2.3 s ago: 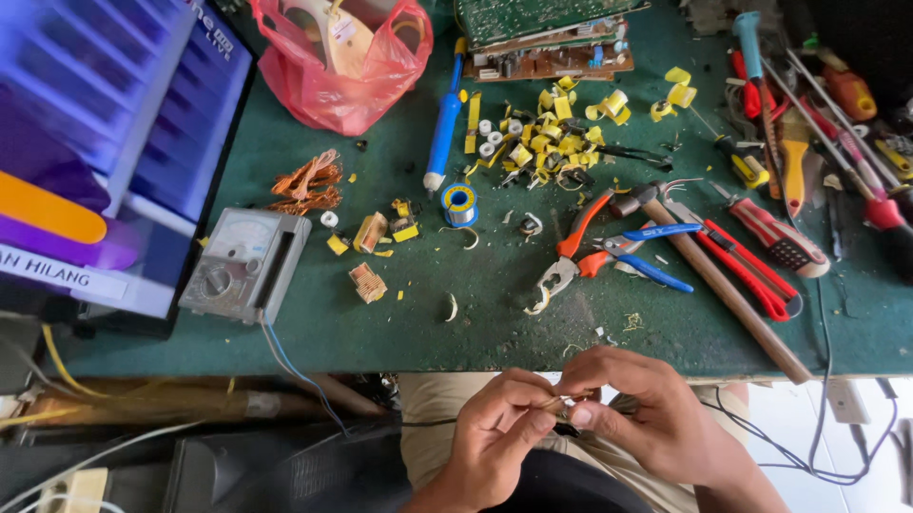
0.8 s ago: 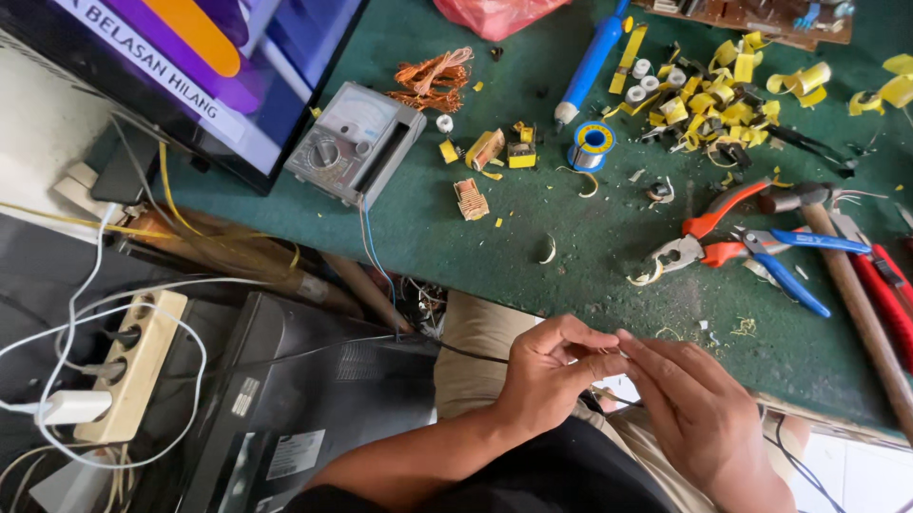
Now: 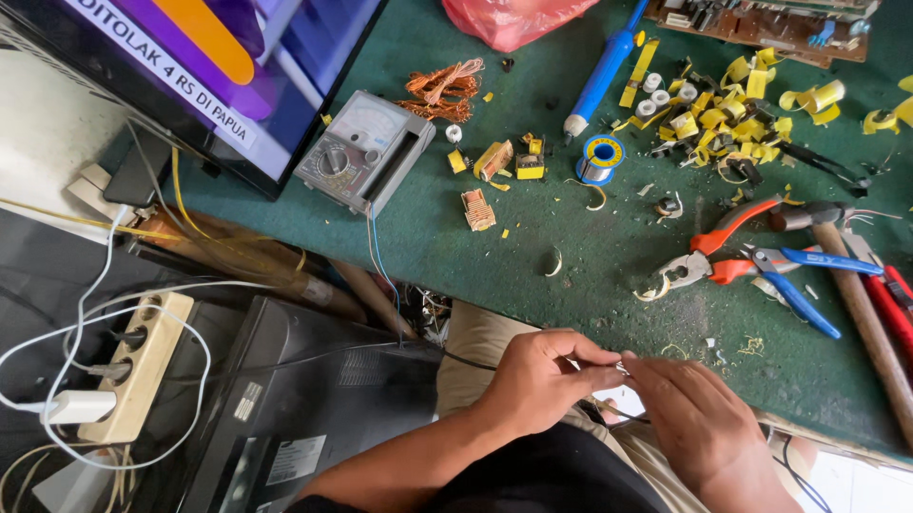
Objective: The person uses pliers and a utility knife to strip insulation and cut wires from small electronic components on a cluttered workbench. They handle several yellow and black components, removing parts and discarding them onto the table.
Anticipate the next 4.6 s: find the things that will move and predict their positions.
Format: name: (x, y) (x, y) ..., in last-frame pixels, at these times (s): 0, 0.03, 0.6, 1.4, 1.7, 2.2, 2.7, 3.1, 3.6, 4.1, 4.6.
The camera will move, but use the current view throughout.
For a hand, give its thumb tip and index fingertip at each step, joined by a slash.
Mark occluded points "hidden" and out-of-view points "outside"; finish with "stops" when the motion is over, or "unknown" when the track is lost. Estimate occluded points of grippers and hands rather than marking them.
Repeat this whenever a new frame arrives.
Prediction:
small bundle of copper wire: (622, 365) (619, 365) (612, 347) (462, 70) (456, 78) stops
small yellow and black transformer with pins: (456, 161) (456, 161) (456, 161) (456, 161) (457, 161) (457, 160) (522, 170) (687, 325) (709, 336) (710, 330) (728, 341)
left hand: (622, 378)/(619, 364) (619, 378)/(618, 366) (614, 359)/(605, 353) (462, 106)/(463, 113) (527, 168)/(519, 133) (456, 160)/(449, 125) (521, 189)/(522, 156) (654, 308)/(698, 299) (706, 332)/(724, 318) (705, 312)/(708, 317) (726, 334)/(720, 320)
right hand: (638, 386)/(629, 364) (632, 385)/(628, 365) (616, 375)/(623, 343) (735, 294)/(742, 280) (735, 297)/(737, 286) (741, 294)/(741, 285) (740, 295)/(739, 286) (704, 358)/(732, 298) (722, 353)/(731, 329) (763, 341)/(730, 346) (766, 336)/(737, 340)

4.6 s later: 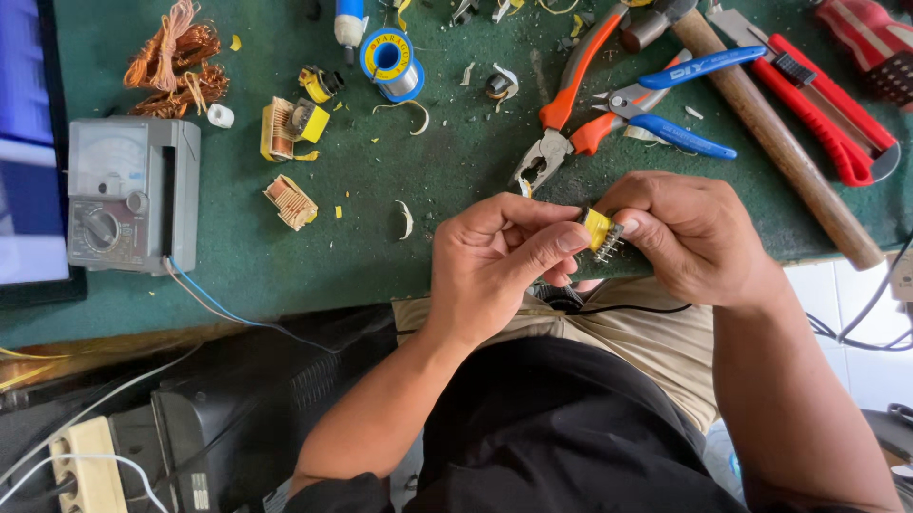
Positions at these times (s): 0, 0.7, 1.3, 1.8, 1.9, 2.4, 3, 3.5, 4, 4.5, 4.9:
small yellow and black transformer with pins: (599, 232) (582, 224) (594, 243) (595, 251) (590, 244) (609, 242) (602, 242) (604, 229) (596, 234) (531, 217) (500, 216)
blue-handled flush cutters: (665, 101) (665, 101) (665, 101) (665, 101) (665, 101) (665, 101) (665, 101) (665, 101) (665, 101) (665, 101) (777, 78)
left hand: (579, 241)/(575, 219) (555, 220)/(568, 205) (582, 264)/(581, 235) (582, 261)/(577, 238) (575, 249)/(573, 234) (582, 230)/(579, 248) (575, 224)/(588, 233) (582, 228)/(587, 216) (576, 251)/(586, 209) (543, 233)/(520, 203) (528, 242)/(493, 207)
right hand: (624, 220)/(608, 227) (632, 227)/(604, 213) (624, 245)/(606, 222) (627, 254)/(614, 235) (629, 246)/(619, 237) (655, 215)/(643, 237) (657, 237)/(645, 246) (646, 236)/(626, 222) (605, 255)/(609, 214) (701, 143)/(723, 102) (761, 131)/(740, 112)

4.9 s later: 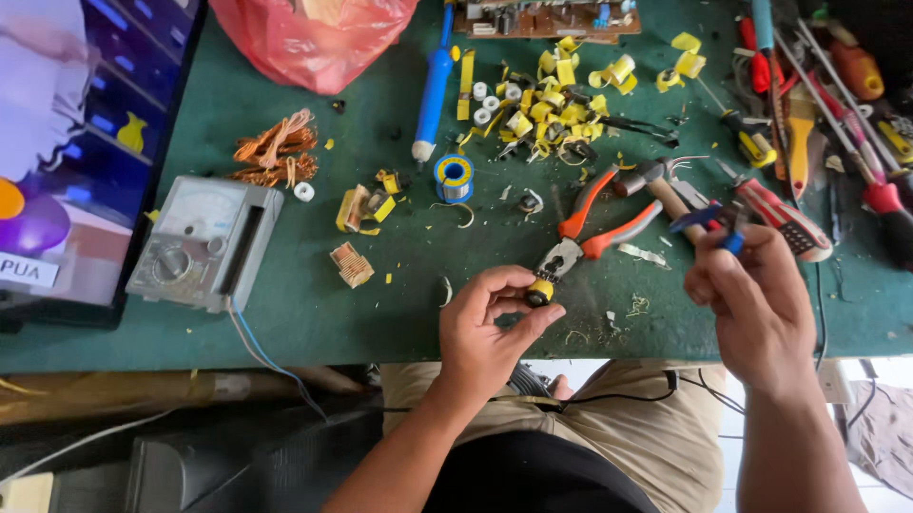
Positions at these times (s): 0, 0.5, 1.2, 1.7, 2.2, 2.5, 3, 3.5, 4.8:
small yellow and black transformer with pins: (539, 291) (533, 293) (538, 292) (540, 296) (547, 298) (542, 299) (543, 299) (546, 297) (510, 269)
blue-handled flush cutters: (718, 228) (611, 311) (596, 310) (597, 306) (605, 310) (598, 301) (599, 303) (601, 308) (598, 231)
left hand: (558, 314)/(533, 284) (549, 317)/(524, 283) (554, 315)/(533, 283) (554, 319)/(534, 286) (559, 315)/(541, 279) (556, 319)/(538, 274) (560, 315)/(545, 278) (562, 319)/(540, 282) (509, 281)/(514, 255)
right hand: (714, 256)/(699, 244) (600, 326)/(603, 319) (580, 318)/(610, 329) (583, 324)/(615, 333) (590, 315)/(618, 328) (579, 318)/(611, 328) (582, 323)/(594, 314) (580, 316)/(614, 323) (596, 241)/(615, 277)

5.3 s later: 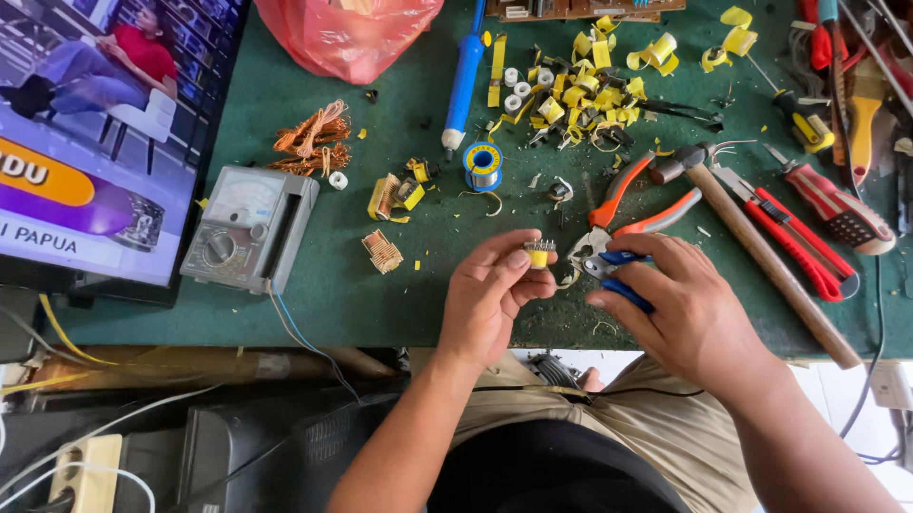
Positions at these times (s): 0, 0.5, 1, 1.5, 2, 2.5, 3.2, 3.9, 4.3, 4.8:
small yellow and black transformer with pins: (539, 255) (550, 270) (554, 278) (555, 283) (540, 249) (541, 265) (548, 264) (557, 125) (542, 128) (547, 127)
blue-handled flush cutters: (616, 274) (614, 280) (622, 288) (619, 295) (590, 264) (620, 273) (599, 267) (605, 142) (612, 136) (603, 139)
left hand: (525, 258)/(536, 237) (531, 272)/(552, 251) (536, 282)/(556, 262) (544, 291)/(552, 273) (523, 240)/(539, 249) (523, 271)/(537, 253) (543, 264)/(547, 253) (546, 114)/(563, 107) (529, 123)/(546, 115) (527, 118)/(545, 106)
right hand: (594, 301)/(609, 278) (602, 308)/(599, 287) (613, 317)/(613, 303) (600, 318)/(616, 299) (574, 275)/(613, 282) (602, 300)/(622, 300) (577, 281)/(625, 281) (584, 152)/(592, 137) (608, 155)/(611, 145) (584, 156)/(599, 153)

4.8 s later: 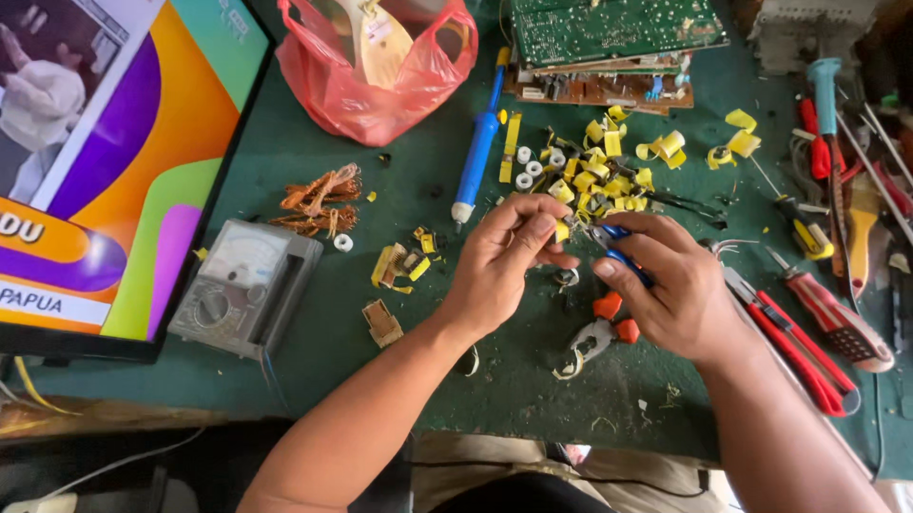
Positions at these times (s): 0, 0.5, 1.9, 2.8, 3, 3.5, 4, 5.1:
small yellow and black transformer with pins: (562, 229) (557, 227) (538, 213) (558, 227) (551, 218) (567, 233) (564, 235) (553, 220)
blue-handled flush cutters: (616, 247) (597, 239) (630, 223) (636, 219) (616, 238) (605, 245) (615, 253) (621, 238)
left hand: (543, 220)/(561, 207) (550, 221)/(562, 205) (563, 226)/(532, 184) (576, 237)/(552, 199) (575, 233)/(542, 198) (590, 246)/(561, 209) (584, 250)/(562, 213) (569, 233)/(558, 196)
right hand: (598, 263)/(612, 258) (594, 261)/(604, 254) (608, 232)/(631, 230) (619, 228)/(622, 240) (619, 248)/(616, 273) (603, 256)/(603, 271) (601, 255)/(613, 262) (601, 247)/(618, 250)

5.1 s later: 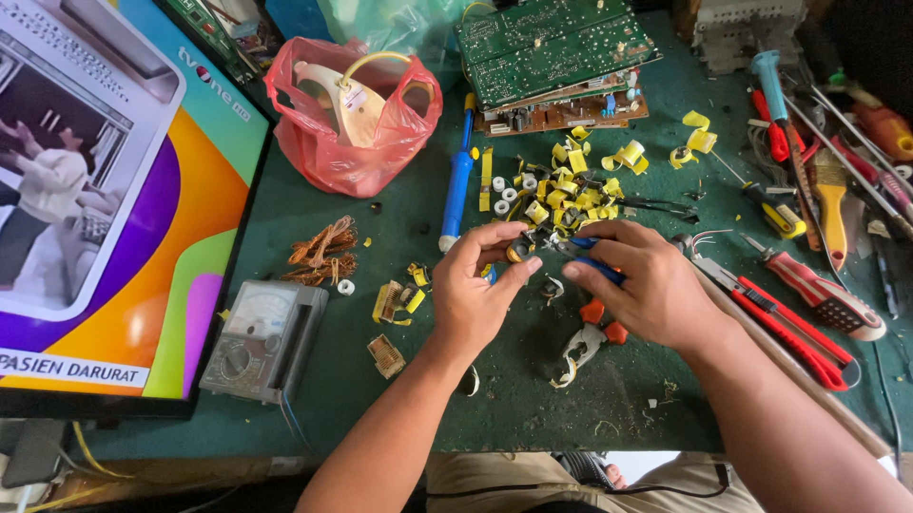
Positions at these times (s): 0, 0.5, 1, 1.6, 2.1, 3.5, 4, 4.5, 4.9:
small yellow and black transformer with pins: (519, 249) (531, 256) (525, 252) (537, 257) (525, 252) (537, 269) (539, 270) (533, 260) (541, 263)
blue-handled flush cutters: (588, 256) (575, 263) (575, 255) (600, 294) (577, 257) (573, 270) (593, 276) (595, 266) (599, 270)
left hand: (537, 259)/(519, 228) (543, 264)/(528, 235) (538, 266)/(524, 253) (541, 270)/(536, 245) (536, 262)/(525, 230) (531, 268)/(539, 237) (535, 271)/(543, 240) (538, 273)/(531, 232) (546, 279)/(536, 240)
right hand: (570, 267)/(588, 268) (565, 272)/(592, 274) (560, 272)/(589, 273) (593, 250)/(609, 311) (568, 272)/(580, 279) (568, 273)/(590, 298) (575, 278)/(595, 287) (579, 277)/(599, 288) (582, 277)/(604, 283)

